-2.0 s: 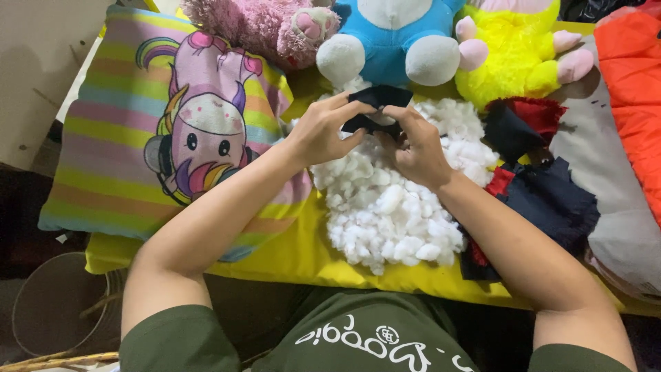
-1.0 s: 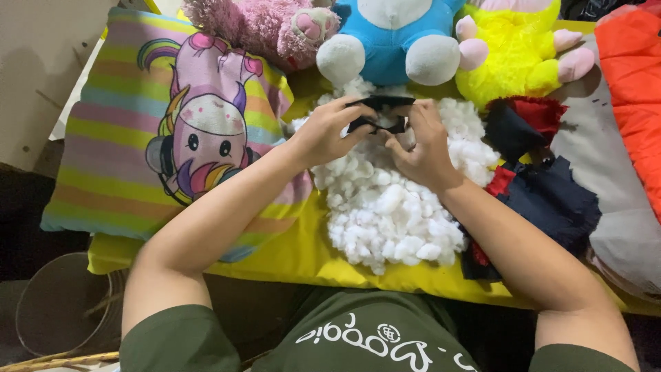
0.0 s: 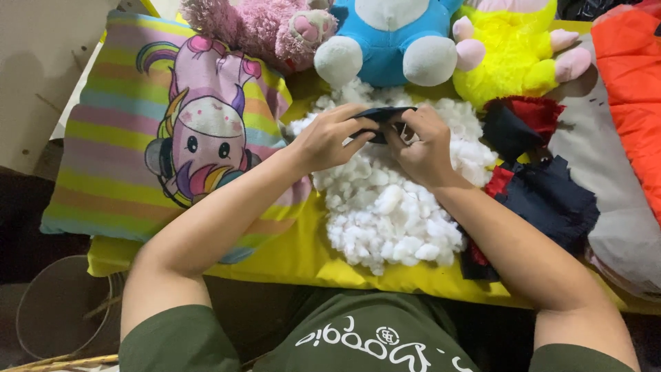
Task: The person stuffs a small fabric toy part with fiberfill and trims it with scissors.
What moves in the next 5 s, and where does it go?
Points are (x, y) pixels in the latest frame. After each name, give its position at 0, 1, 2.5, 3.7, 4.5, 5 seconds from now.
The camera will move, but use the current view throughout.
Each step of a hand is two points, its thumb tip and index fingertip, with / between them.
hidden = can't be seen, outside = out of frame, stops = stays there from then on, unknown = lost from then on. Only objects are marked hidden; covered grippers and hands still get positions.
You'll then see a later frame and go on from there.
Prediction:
left hand: (371, 130)/(377, 124) (364, 117)/(366, 115) (374, 142)/(369, 128) (370, 128)/(372, 130) (366, 135)/(372, 131) (362, 132)/(371, 121)
right hand: (380, 123)/(388, 126) (371, 145)/(378, 114) (381, 142)/(386, 129) (379, 136)/(384, 130) (379, 137)/(383, 138) (379, 132)/(379, 120)

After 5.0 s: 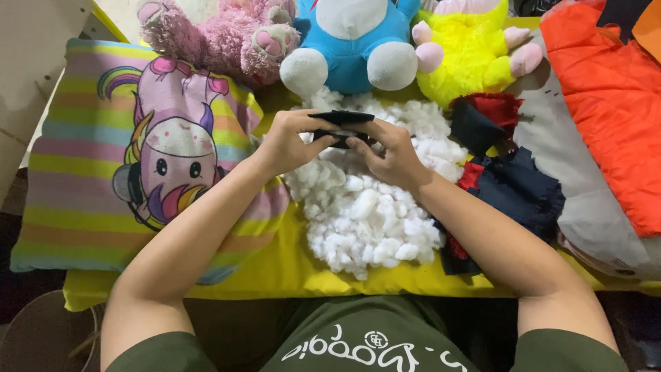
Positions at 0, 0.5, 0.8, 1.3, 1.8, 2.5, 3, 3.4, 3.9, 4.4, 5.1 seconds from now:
small dark navy fabric piece: (343, 126) (344, 130) (345, 127) (345, 128) (343, 141) (348, 145) (348, 140) (344, 133) (346, 139) (345, 140) (430, 157)
left hand: (331, 140)/(338, 129) (335, 138)/(338, 136) (333, 134)/(338, 134) (333, 133)/(332, 86) (329, 127)/(343, 119) (335, 136)/(346, 120) (340, 137)/(341, 121) (331, 135)/(335, 121) (338, 139)/(340, 126) (337, 141)/(340, 129) (410, 162)/(423, 141)
right hand: (346, 139)/(345, 128) (350, 136)/(353, 143) (350, 137)/(350, 124) (352, 134)/(358, 93) (358, 127)/(346, 123) (363, 126)/(347, 127) (363, 129)/(351, 121) (410, 122)/(405, 74) (402, 95)/(405, 74) (421, 117)/(381, 91) (468, 197)/(475, 127)

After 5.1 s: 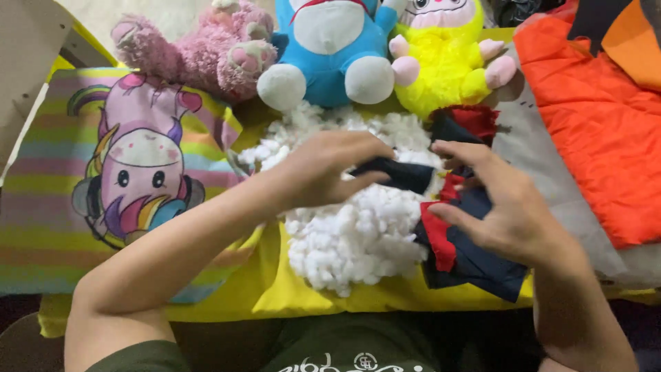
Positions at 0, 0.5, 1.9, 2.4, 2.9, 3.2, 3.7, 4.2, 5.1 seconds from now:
small dark navy fabric piece: (398, 174) (501, 131) (463, 142) (456, 142) (458, 141) (451, 147) (459, 148) stops
left hand: (378, 179)/(389, 158) (433, 152)/(459, 117) (426, 187)/(424, 144) (376, 208)/(401, 190) (421, 182)/(419, 154) (416, 187)/(408, 181) (388, 205)/(391, 192) (401, 175)/(385, 170) (402, 146)/(420, 132)
right hand: (437, 213)/(441, 144) (510, 158)/(529, 123) (460, 157)/(468, 152) (457, 160)/(463, 148) (452, 149)/(451, 147) (455, 161)/(448, 155) (431, 174)/(429, 168) (457, 166)/(451, 156) (472, 150)/(485, 164)

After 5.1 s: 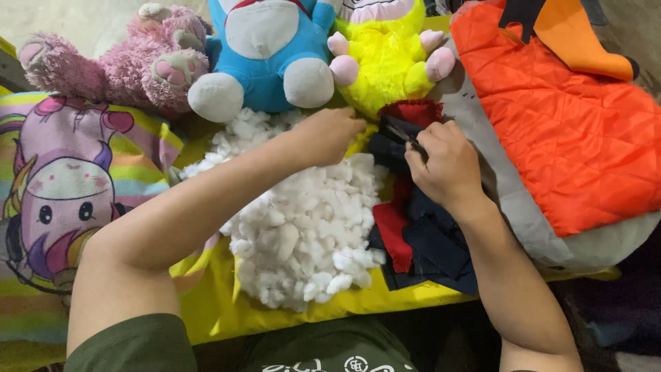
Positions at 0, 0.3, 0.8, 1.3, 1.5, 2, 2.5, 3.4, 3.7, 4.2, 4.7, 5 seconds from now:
small dark navy fabric piece: (386, 148) (386, 148) (399, 142) (392, 147) (375, 149) stops
black-handled thread snips: (410, 141) (411, 134) (421, 128) (408, 140) (412, 136) (374, 150) (394, 146) (391, 168) stops
left hand: (344, 143)/(361, 127) (358, 142)/(362, 142) (386, 158)/(373, 150) (376, 148)/(377, 132) (362, 148)/(365, 125) (243, 167)/(241, 161) (309, 186)/(299, 159) (282, 174)/(276, 179) (282, 176)/(272, 183) (284, 173)/(274, 184) (287, 172)/(279, 179) (289, 169)/(281, 178)
right hand: (408, 142)/(423, 156) (407, 160)/(428, 156) (406, 163)/(428, 150) (413, 147)/(419, 145) (403, 143)/(421, 144) (373, 172)/(383, 157) (390, 154)/(400, 151) (371, 153)/(393, 178) (371, 157)/(391, 182) (376, 152)/(394, 177) (377, 160)/(392, 179) (377, 158)/(397, 178)

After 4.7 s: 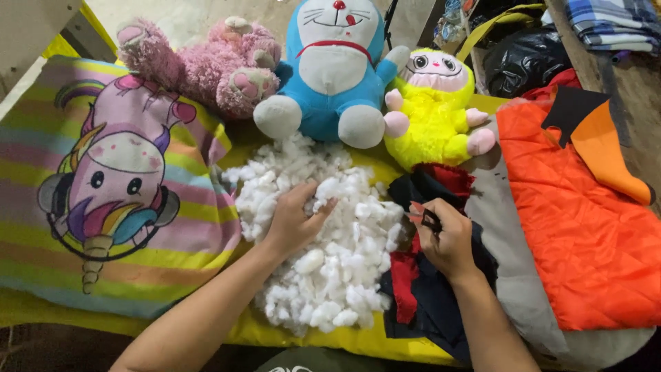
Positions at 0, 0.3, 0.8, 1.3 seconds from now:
right hand: (415, 207)/(426, 228) (416, 205)/(430, 228) (426, 222)/(427, 220) (428, 213)/(430, 225)

